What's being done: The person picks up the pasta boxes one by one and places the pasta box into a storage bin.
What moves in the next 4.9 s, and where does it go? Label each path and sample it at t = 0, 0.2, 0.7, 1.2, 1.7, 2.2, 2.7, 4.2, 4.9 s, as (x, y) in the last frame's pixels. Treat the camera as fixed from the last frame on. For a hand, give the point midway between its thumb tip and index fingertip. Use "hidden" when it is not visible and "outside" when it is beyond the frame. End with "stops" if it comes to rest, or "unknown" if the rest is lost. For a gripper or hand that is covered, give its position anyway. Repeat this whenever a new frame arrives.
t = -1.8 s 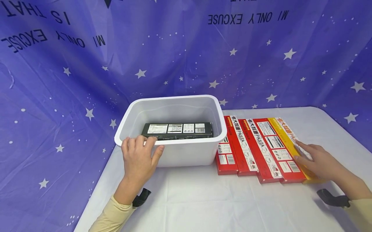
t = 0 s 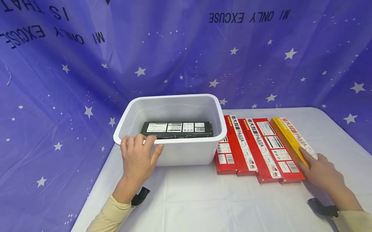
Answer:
yellow pasta box: (296, 143) (297, 143) (297, 142) (297, 143) (300, 138) (297, 123) (286, 111) (231, 89) (193, 98)
right hand: (301, 158) (303, 157) (303, 157) (304, 157) (309, 150) (308, 132) (301, 119) (244, 92) (207, 98)

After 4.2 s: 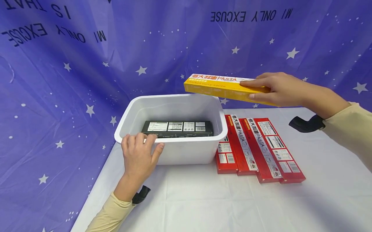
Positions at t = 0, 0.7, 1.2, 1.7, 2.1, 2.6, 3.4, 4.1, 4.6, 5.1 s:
yellow pasta box: (232, 88) (194, 97) (179, 107) (173, 112) (172, 114) (172, 115) (174, 115) (174, 116) (174, 117) (176, 122)
right hand: (245, 92) (208, 98) (190, 106) (181, 111) (178, 113) (179, 114) (183, 114) stops

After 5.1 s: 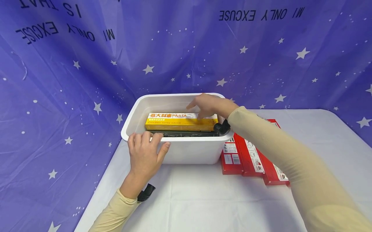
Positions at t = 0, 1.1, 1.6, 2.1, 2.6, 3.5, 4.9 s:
red pasta box with white label panels: (273, 122) (273, 122) (273, 122) (273, 122) (273, 122) (286, 148) (293, 144)
right hand: (192, 114) (229, 105) (266, 116) (285, 136) (289, 151) (284, 159) (298, 160)

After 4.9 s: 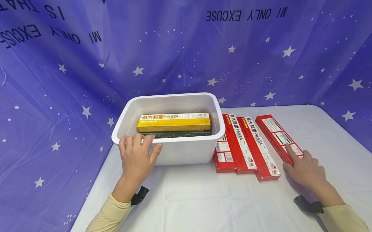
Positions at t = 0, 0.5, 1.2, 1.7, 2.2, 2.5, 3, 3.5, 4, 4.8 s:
red pasta box with white label panels: (282, 140) (282, 139) (282, 139) (283, 132) (274, 113) (263, 102) (238, 95) (208, 100) (183, 110) (166, 124)
right hand: (288, 155) (289, 154) (287, 153) (291, 145) (286, 124) (278, 115) (256, 107) (228, 109) (202, 116) (182, 127)

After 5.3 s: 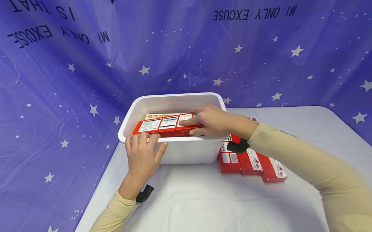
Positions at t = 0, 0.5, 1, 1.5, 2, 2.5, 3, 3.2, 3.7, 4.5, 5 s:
red pasta box with white label panels: (170, 126) (173, 130) (175, 133) (177, 134) (177, 135) (176, 135) (175, 137) hidden hidden hidden hidden
right hand: (184, 129) (183, 133) (183, 134) (184, 137) (185, 141) (187, 142) (189, 140) (189, 138) (202, 124) (253, 122) (266, 134)

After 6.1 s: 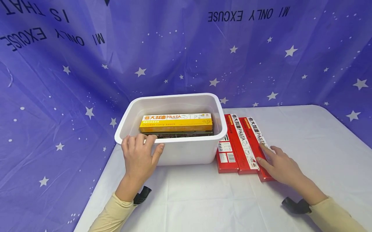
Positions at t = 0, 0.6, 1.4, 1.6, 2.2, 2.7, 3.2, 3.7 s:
red and white pasta box: (259, 145) (258, 144) (261, 142) (263, 140) (265, 138) (265, 138) (266, 139) (267, 132)
right hand: (259, 153) (256, 155) (262, 154) (265, 155) (271, 152) (270, 152) (271, 151) (274, 144)

